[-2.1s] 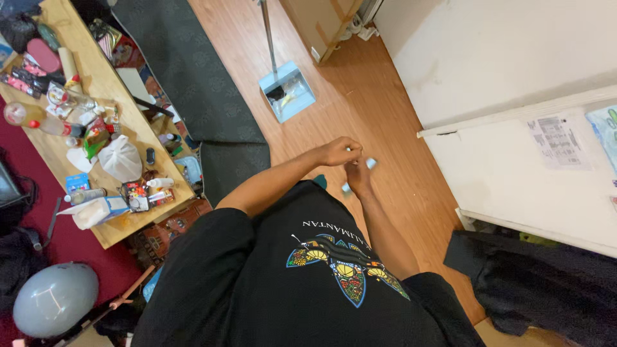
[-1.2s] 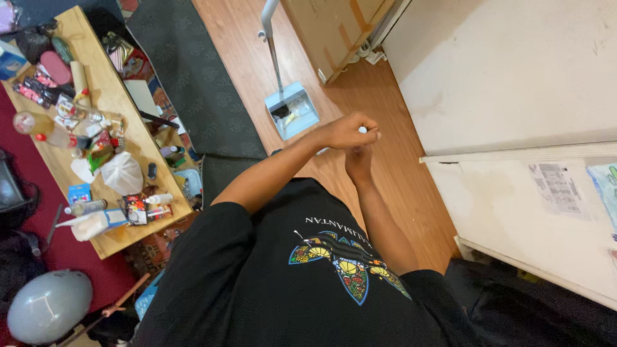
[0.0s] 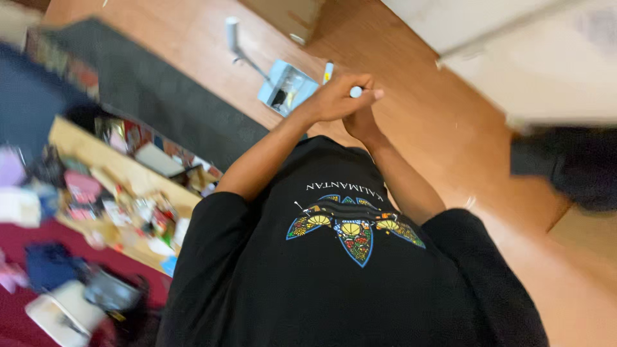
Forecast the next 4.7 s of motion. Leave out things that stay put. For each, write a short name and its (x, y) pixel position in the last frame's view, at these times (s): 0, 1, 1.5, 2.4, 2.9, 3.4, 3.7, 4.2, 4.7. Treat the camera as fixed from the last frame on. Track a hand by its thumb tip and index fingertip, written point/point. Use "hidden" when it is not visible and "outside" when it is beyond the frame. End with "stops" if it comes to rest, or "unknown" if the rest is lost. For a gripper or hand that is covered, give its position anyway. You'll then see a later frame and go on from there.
light blue broom: (330, 77) (406, 162) (461, 207) (435, 225) (455, 214) (443, 134) (442, 167) (495, 186) (511, 96)
left hand: (378, 94)/(359, 98) (443, 202)/(424, 195) (463, 219)/(448, 220) (460, 249)/(444, 244) (488, 233)/(468, 227) (478, 188)/(470, 183) (492, 187)/(475, 184) (512, 158)/(492, 161) (562, 164)/(547, 150)
right hand: (338, 102)/(339, 90) (398, 183)/(398, 180) (421, 202)/(429, 195) (420, 221)/(421, 217) (431, 201)/(438, 194) (422, 156)/(427, 149) (443, 164)/(442, 165) (466, 159)/(469, 159) (495, 120)/(499, 116)

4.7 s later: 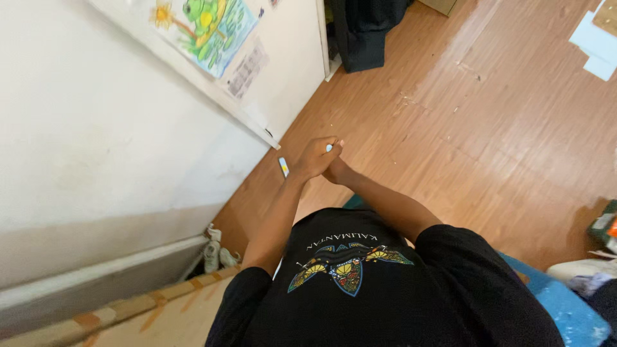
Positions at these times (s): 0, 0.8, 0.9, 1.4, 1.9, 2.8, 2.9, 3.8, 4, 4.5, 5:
light blue broom: (287, 172) (385, 130) (397, 110) (315, 116) (326, 106) (403, 153) (393, 176) (426, 159) (451, 114) (466, 95) (437, 174)
left hand: (342, 144)/(330, 154) (400, 110)/(391, 120) (400, 101)/(400, 111) (371, 73)/(356, 82) (367, 78)/(357, 85) (430, 119)/(421, 118) (431, 138)/(415, 137) (473, 147)/(460, 141) (499, 136)/(488, 126) (516, 112)/(505, 100) (473, 130)/(460, 131)
right hand: (311, 161)/(308, 156) (377, 134)/(376, 130) (379, 127)/(378, 121) (333, 104)/(333, 93) (343, 105)/(344, 99) (400, 137)/(415, 131) (397, 151)/(406, 149) (437, 145)/(444, 155) (459, 126)/(468, 125) (468, 119)/(473, 123) (444, 147)/(443, 158)

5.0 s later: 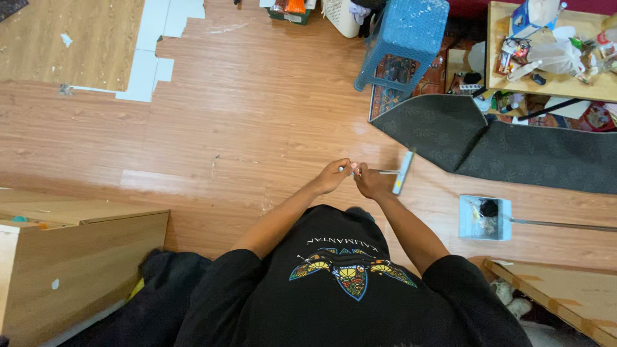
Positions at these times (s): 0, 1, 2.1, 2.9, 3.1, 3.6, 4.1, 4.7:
light blue broom: (397, 173) (316, 124) (296, 109) (354, 66) (356, 70) (271, 68) (199, 58) (280, 40)
left hand: (355, 166)/(355, 174) (335, 116)/(326, 125) (312, 86)/(306, 97) (318, 73)/(320, 85) (308, 76)/(311, 88) (263, 50)/(264, 62) (262, 34)/(257, 42) (236, 45)/(241, 56)
right hand: (354, 173)/(361, 168) (314, 142)/(310, 136) (291, 122)/(286, 122) (321, 96)/(322, 92) (318, 96)/(316, 92) (266, 90)/(263, 84) (241, 72)/(239, 64) (255, 69)/(258, 66)

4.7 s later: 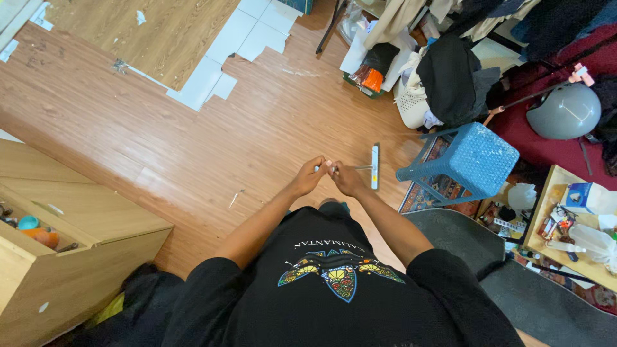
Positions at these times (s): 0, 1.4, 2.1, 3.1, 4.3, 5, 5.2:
light blue broom: (369, 167) (326, 107) (357, 89) (352, 67) (232, 60) (282, 29) (283, 29)
left hand: (329, 163)/(328, 172) (333, 92)/(325, 106) (342, 69)/(340, 83) (345, 48)/(341, 63) (270, 23)/(265, 35) (261, 7)/(263, 24) (254, 21)/(257, 35)
right hand: (330, 173)/(333, 169) (318, 123)/(315, 117) (327, 101)/(322, 94) (331, 83)/(325, 79) (251, 71)/(248, 66) (272, 50)/(269, 49) (266, 55)/(260, 49)

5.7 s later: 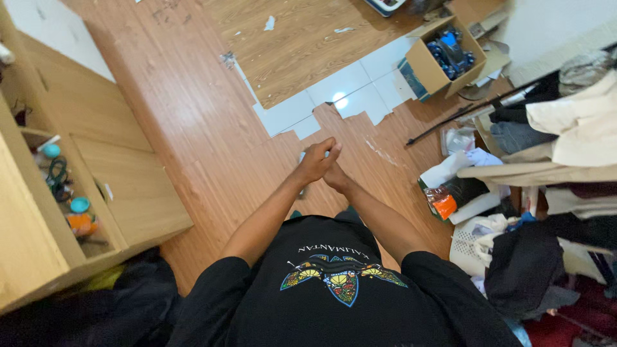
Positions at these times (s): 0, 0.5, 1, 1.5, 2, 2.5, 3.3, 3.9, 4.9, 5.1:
light blue broom: (305, 170) (298, 148) (420, 104) (380, 105) (270, 112) (250, 107) (330, 98) (268, 52) (270, 190) (291, 205)
left hand: (339, 147)/(329, 154) (374, 122)/(361, 129) (390, 93)/(384, 106) (359, 90)/(355, 103) (315, 80)/(309, 91) (292, 80)/(285, 93) (308, 68)/(298, 76) (263, 29)/(253, 37) (237, 118)/(244, 127) (247, 130)/(252, 139)
right hand: (314, 164)/(312, 155) (327, 149)/(321, 137) (381, 117)/(379, 110) (350, 118)/(346, 109) (289, 116)/(283, 103) (275, 113)/(274, 99) (307, 94)/(308, 87) (263, 69)/(269, 66) (263, 162)/(254, 166) (277, 171)/(266, 176)

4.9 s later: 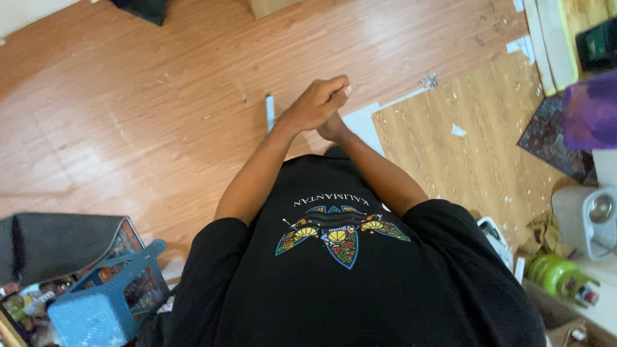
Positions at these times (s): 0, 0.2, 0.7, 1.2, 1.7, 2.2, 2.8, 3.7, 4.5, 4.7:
light blue broom: (272, 116) (255, 137) (334, 84) (420, 39) (310, 67) (360, 42) outside outside outside outside
left hand: (349, 90)/(340, 97) (338, 100)/(327, 104) (375, 78)/(368, 85) (405, 56)/(410, 50) (390, 18)/(380, 26) (417, 25)/(406, 30) outside outside outside outside
right hand: (307, 110)/(303, 100) (297, 124)/(293, 111) (347, 99)/(343, 96) (390, 68)/(386, 60) (333, 65)/(330, 58) (371, 60)/(368, 56) (445, 8)/(441, 3) (394, 15)/(391, 13) outside outside

